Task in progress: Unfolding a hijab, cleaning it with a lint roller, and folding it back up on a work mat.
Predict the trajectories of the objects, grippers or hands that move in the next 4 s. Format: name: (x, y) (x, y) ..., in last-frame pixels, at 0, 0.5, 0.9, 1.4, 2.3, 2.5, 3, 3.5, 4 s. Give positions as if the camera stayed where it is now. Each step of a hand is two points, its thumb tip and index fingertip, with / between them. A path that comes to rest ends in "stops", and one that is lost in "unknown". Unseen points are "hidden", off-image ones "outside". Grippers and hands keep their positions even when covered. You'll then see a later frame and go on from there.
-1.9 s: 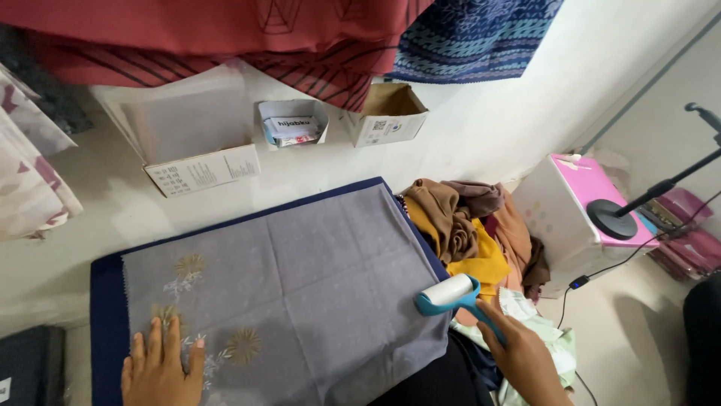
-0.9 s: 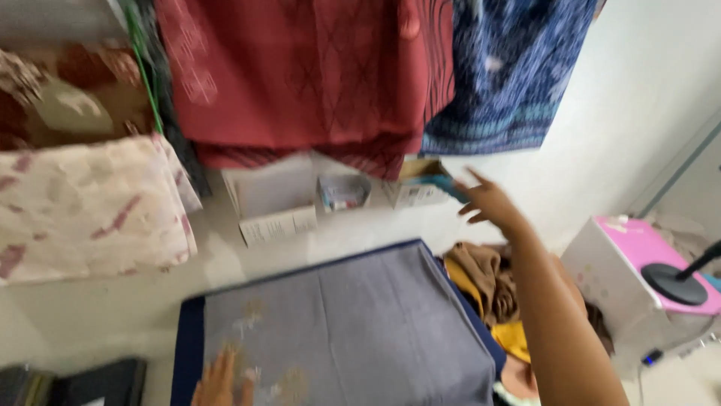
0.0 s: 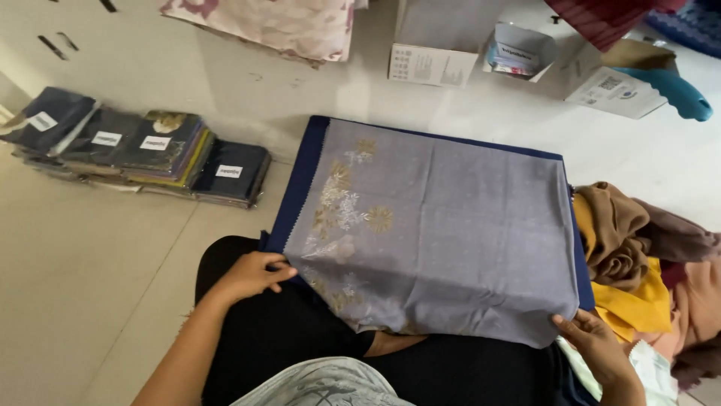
left hand: (291, 274)/(287, 275) (295, 265)/(295, 274) (306, 278)/(286, 263) (304, 276)/(293, 269) (306, 266)/(296, 262) (306, 263)/(298, 263) (300, 267)/(297, 263) (303, 261)/(298, 264) (296, 265)/(295, 265)
right hand: (557, 321)/(550, 321) (592, 329)/(583, 324) (577, 330)/(570, 324) (582, 319)/(567, 311) (580, 318)/(566, 307) (579, 318)/(566, 309) (582, 318)/(570, 307) (576, 320)/(566, 310) (588, 319)/(571, 309)

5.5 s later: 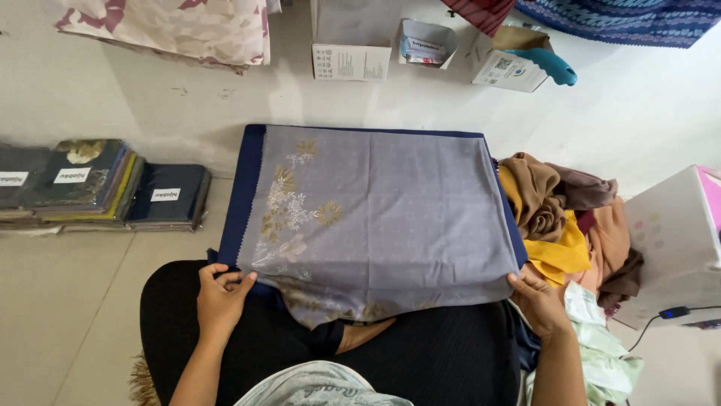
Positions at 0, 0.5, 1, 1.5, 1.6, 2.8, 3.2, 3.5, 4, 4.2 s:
left hand: (253, 277)/(225, 271) (236, 279)/(226, 272) (255, 279)/(244, 278) (245, 276)/(235, 275) (245, 274)/(234, 271) (255, 280)/(241, 277) (248, 283)/(240, 281) (245, 280)/(232, 270) (249, 280)/(248, 282) (256, 287)/(252, 284)

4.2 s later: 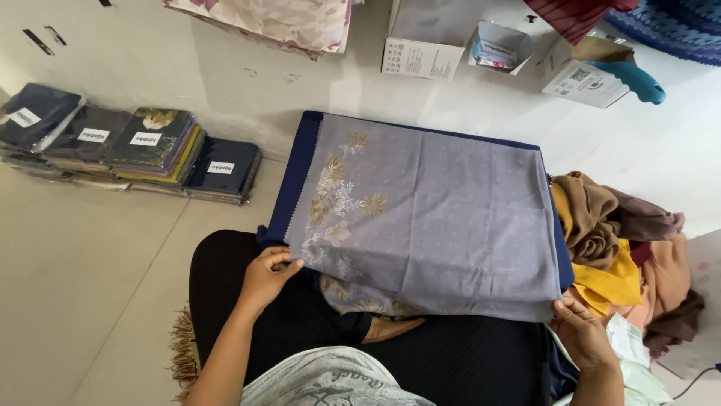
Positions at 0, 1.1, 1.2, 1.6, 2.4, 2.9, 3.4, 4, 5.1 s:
grey floral hijab: (426, 220) (428, 215) (428, 213) (419, 219) (433, 207) (417, 231) (416, 229) (428, 230) (409, 211)
left hand: (301, 265)/(296, 261) (293, 257)/(287, 252) (290, 258)/(283, 249) (286, 251)/(289, 252) (289, 149)/(289, 149) (283, 251)/(274, 242) (294, 293)/(290, 288) (274, 230)/(276, 235) (320, 122)/(314, 126)
right hand: (562, 302)/(553, 302) (571, 296)/(572, 302) (569, 298)/(578, 306) (560, 300)/(556, 291) (628, 210)/(615, 214) (570, 296)/(565, 295) (543, 347)/(536, 342) (636, 302)/(626, 299) (545, 170)/(545, 182)

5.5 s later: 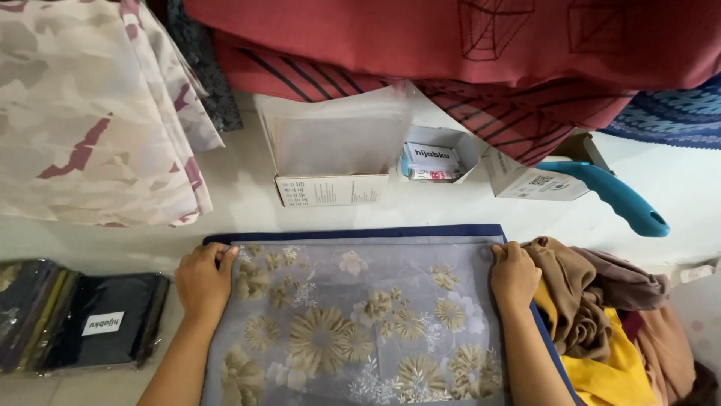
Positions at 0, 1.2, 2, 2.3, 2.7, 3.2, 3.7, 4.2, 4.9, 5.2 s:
left hand: (235, 251)/(224, 256) (244, 286)/(235, 260) (190, 383)/(184, 379) (190, 386)/(188, 395) (196, 394)/(198, 403) (193, 405)/outside (174, 401)/outside (186, 399)/outside (196, 399)/outside (193, 397)/outside
right hand: (494, 247)/(505, 256) (510, 282)/(512, 260) (515, 358)/(528, 358) (517, 371)/(536, 359) (513, 380)/(530, 363) (512, 381)/(530, 364) (529, 380)/(544, 371) outside/(539, 375) (544, 382)/(546, 371) (526, 361)/(541, 347)

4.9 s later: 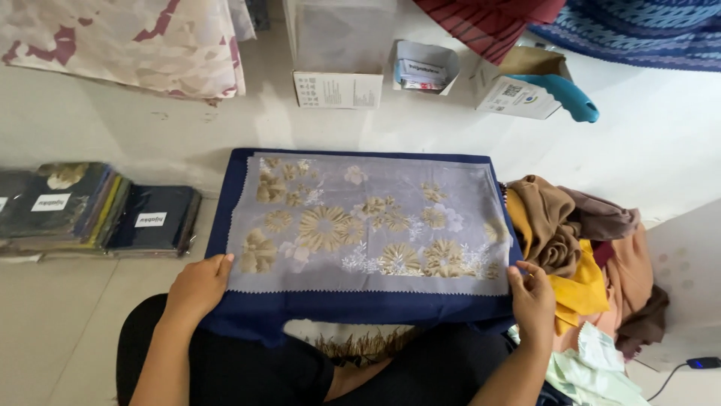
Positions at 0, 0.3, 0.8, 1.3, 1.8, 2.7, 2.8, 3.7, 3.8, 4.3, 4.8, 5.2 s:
blue-handled lint roller: (549, 85) (549, 85) (549, 85) (549, 85) (549, 85) (549, 85) (549, 85) (543, 176) (457, 212) (340, 156) (365, 266) (390, 184)
left hand: (229, 259)/(220, 283) (226, 258)/(224, 273) (226, 255)/(219, 283) (243, 244)/(228, 241) (285, 223)/(278, 194) (281, 227)/(270, 189) (283, 239)/(270, 203) (271, 208)/(261, 178) (271, 205)/(260, 175) stops
right hand: (513, 270)/(516, 265) (501, 260)/(515, 250) (503, 265)/(529, 254) (489, 249)/(505, 239) (422, 232)/(431, 205) (468, 202)/(480, 186) (536, 153)/(525, 170) (554, 238)/(563, 241) (478, 266)/(481, 247) (348, 181)/(356, 163) (377, 304)/(385, 275) (395, 217)/(401, 194)

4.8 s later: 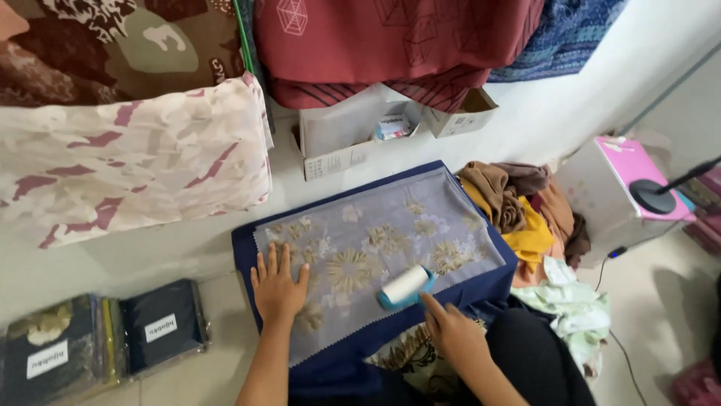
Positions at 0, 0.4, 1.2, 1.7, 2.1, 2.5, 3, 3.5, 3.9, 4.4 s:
blue-handled lint roller: (411, 290) (397, 218) (452, 257) (425, 196) (482, 248) (446, 174) (509, 231) (445, 250) (313, 279) (390, 249)
left hand: (306, 265)/(283, 243) (305, 263)/(283, 244) (357, 261)/(341, 239) (369, 269)/(349, 246) (372, 269)/(351, 245) (371, 271)/(350, 247) (370, 270)/(350, 246) (325, 310)/(305, 290) (282, 357)/(253, 347) (277, 336)/(255, 323)
right hand: (428, 313)/(424, 289) (408, 240)/(405, 221) (468, 287)/(462, 262) (437, 217)/(435, 199) (495, 278)/(493, 255) (455, 192)/(453, 178) (528, 257)/(523, 235) (475, 256)/(460, 243) (339, 272)/(323, 265) (417, 246)/(400, 235)

